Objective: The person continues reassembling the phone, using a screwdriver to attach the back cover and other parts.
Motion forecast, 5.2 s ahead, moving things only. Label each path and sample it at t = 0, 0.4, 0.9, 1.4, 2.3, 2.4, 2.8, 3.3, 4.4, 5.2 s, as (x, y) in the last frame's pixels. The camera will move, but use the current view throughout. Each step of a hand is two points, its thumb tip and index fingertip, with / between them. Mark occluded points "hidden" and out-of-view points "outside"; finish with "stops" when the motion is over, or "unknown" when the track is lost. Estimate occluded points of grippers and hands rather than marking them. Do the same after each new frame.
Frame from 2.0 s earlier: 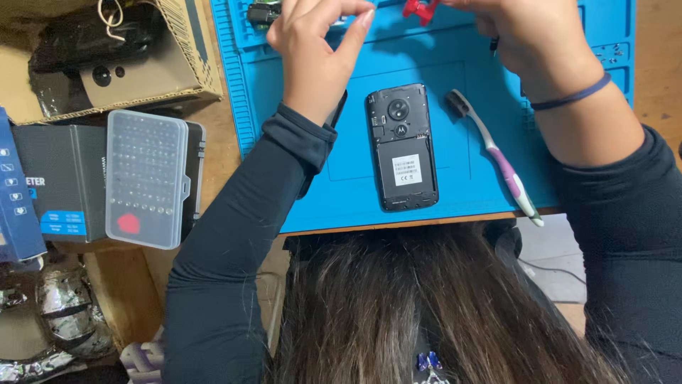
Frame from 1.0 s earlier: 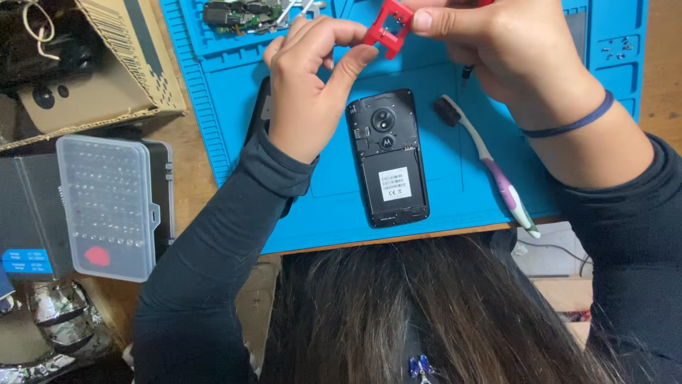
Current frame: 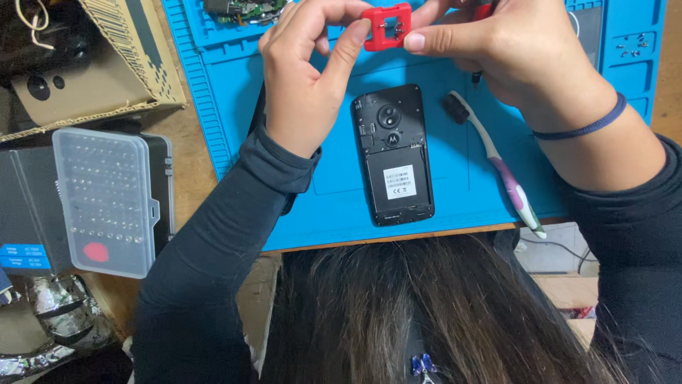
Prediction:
red magnetizer block: (387, 28) (382, 40) (333, 39) (369, 39) (400, 47) (402, 43) (399, 43) (401, 43) outside (382, 43)
red and black screwdriver: (483, 17) (480, 17) outside outside (524, 41) (519, 47) (500, 66) (504, 65) outside (452, 4)
left hand: (365, 26)/(364, 17) (365, 23)/(372, 5) (351, 72)/(325, 14) (377, 30)/(365, 25) (373, 71)/(348, 42) (386, 66)/(367, 58) (379, 65)/(395, 68) (372, 76)/(393, 69) (374, 45)/(360, 42) (365, 57)/(353, 74)
right hand: (405, 46)/(420, 32) (408, 48)/(432, 28) (418, 31)/(457, 1) (417, 17)/(439, 25) (409, 90)/(499, 43) (407, 85)/(498, 45) (397, 70)/(477, 59) (398, 71)/(480, 51) (439, 22)/(472, 3) (409, 68)/(440, 38)

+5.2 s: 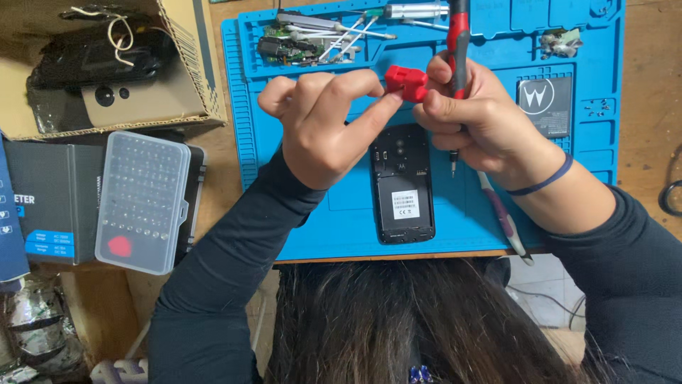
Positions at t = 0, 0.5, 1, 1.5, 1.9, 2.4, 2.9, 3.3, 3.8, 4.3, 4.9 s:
red magnetizer block: (406, 83) (402, 95) (405, 87) (418, 54) stops
red and black screwdriver: (458, 62) (453, 63) (450, 60) (445, 27) (483, 24) (570, 66) (530, 177) (519, 199) (509, 201) (504, 211) (498, 207)
tiny screw: hidden hidden hidden hidden hidden hidden (391, 104) (386, 118) (377, 126) (371, 132) (369, 126)
left hand: (393, 92)/(383, 103) (413, 78)/(375, 119) (391, 80)/(382, 104) (382, 79)/(374, 88) (387, 90)/(376, 97) (399, 108)/(384, 63) (376, 107)/(376, 94) (381, 117)/(372, 101) (374, 127)/(364, 115) (359, 138)/(371, 123) (359, 137)/(371, 125)
right hand: (424, 104)/(448, 85) (412, 114)/(441, 84) (425, 100)/(442, 84) (422, 74)/(453, 31) (429, 67)/(469, 34) (583, 74)/(519, 72) (504, 195)/(565, 182) (506, 242)/(549, 200) (499, 238)/(547, 208) (493, 249)/(541, 221) (488, 242)/(530, 215)

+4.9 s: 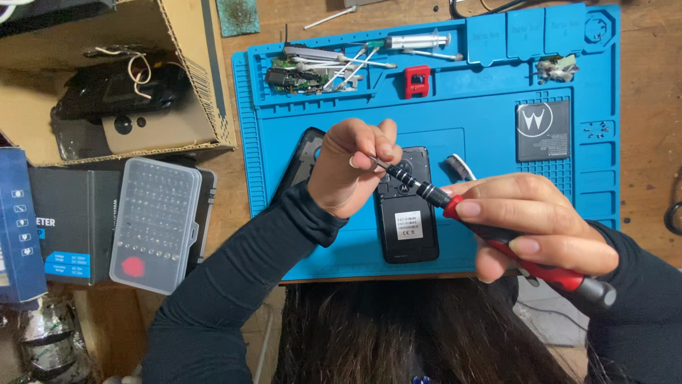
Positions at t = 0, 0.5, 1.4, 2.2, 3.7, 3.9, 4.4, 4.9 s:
red and black screwdriver: (494, 234) (500, 233) (511, 137) (422, 132) (397, 165) (392, 158) (416, 171) (418, 173)
left hand: (360, 165)/(371, 153) (368, 164)/(375, 152) (253, 90)/(327, 69) (266, 90)/(324, 69) (398, 152)/(414, 145) (392, 141)/(412, 146) (422, 178)/(431, 179) (428, 187)/(441, 184)
right hand: (486, 268)/(524, 243) (490, 270)/(528, 244) (495, 155)/(515, 107) (395, 161)/(410, 114) (381, 172)/(398, 105) (386, 157)/(377, 142) (389, 156)/(396, 143) (390, 157)/(407, 136)

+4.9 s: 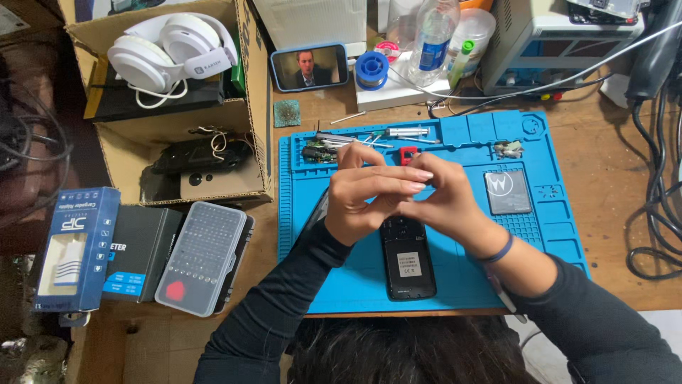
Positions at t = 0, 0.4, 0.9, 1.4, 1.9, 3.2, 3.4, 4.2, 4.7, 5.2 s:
red and black screwdriver: (409, 196) (415, 201) (396, 201) (406, 196) (405, 202) (406, 204) (398, 205) (397, 190) (405, 184) (448, 326)
left hand: (413, 193)/(420, 190) (412, 205)/(414, 200) (402, 195)/(402, 192) (404, 199)/(406, 197) (405, 200)/(410, 201) (406, 207)/(410, 202) (406, 201)/(409, 200) (391, 182)/(399, 184) (393, 190)/(409, 174) (372, 212)/(359, 202)
right hand: (392, 196)/(402, 179) (386, 207)/(398, 190) (394, 208)/(392, 187) (399, 196)/(396, 181) (392, 210)/(405, 188) (386, 207)/(398, 189) (391, 198)/(389, 194) (379, 198)/(390, 178) (384, 200)/(401, 186) (418, 300)/(450, 304)

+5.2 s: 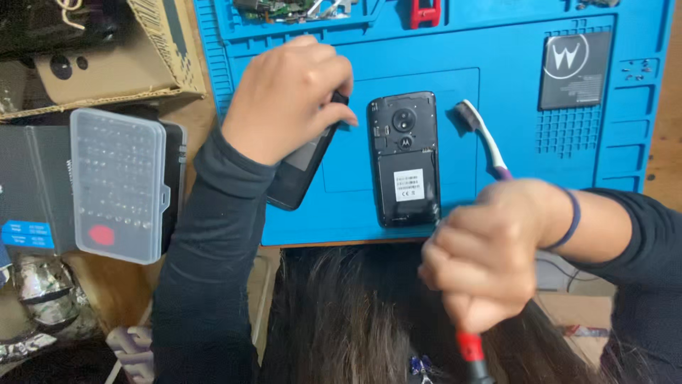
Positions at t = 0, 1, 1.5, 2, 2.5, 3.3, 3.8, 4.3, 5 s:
red magnetizer block: (425, 12) (425, 12) (425, 12) (425, 12) (425, 12) (441, 1) (425, 8) (423, 2) (427, 16)
red and black screwdriver: (465, 325) (446, 290) (446, 291) (447, 289) (459, 298) (500, 317) (551, 52) (535, 93) (598, 227)
left hand: (358, 109)/(338, 95) (374, 86)/(348, 84) (374, 86)/(349, 86) (374, 89)/(351, 87) (400, 41)/(399, 32) (432, 26)/(431, 5) (427, 35)/outside (425, 20)/outside (435, 29)/outside
right hand: (424, 283)/(469, 284) (407, 263)/(460, 277) (406, 267)/(457, 279) (410, 266)/(461, 280) (417, 262)/(476, 276) (447, 271)/(514, 293) (496, 62)/(530, 21) (496, 92)/(537, 35) (482, 22)/outside

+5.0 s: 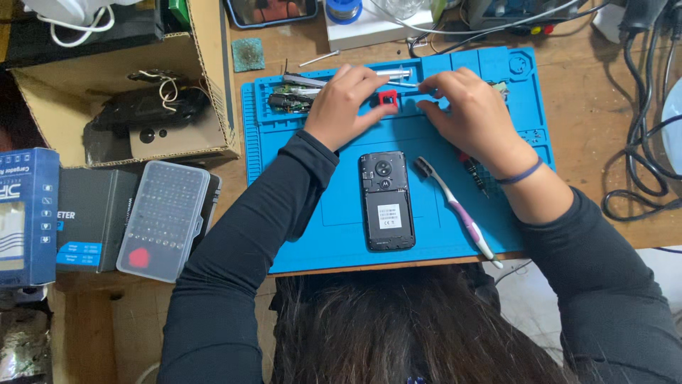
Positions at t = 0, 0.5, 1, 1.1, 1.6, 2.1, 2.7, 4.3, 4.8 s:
red and black screwdriver: (465, 159) (465, 159) (465, 159) (465, 159) (465, 159) (465, 159) (465, 159) (465, 159) (453, 148)
left hand: (395, 110)/(388, 78) (382, 95)/(384, 90) (384, 94)/(385, 90) (383, 94)/(384, 90) (385, 93)/(386, 91) (385, 92)/(385, 90) (382, 91)/(381, 92) (377, 74)/(376, 75) unknown
right hand: (422, 106)/(423, 89) (407, 107)/(397, 89) (405, 108)/(395, 88) (406, 108)/(395, 88) (404, 110)/(395, 89) (404, 110)/(395, 89) (403, 112)/(394, 89) (404, 113)/(394, 89) (456, 159)/(473, 139)

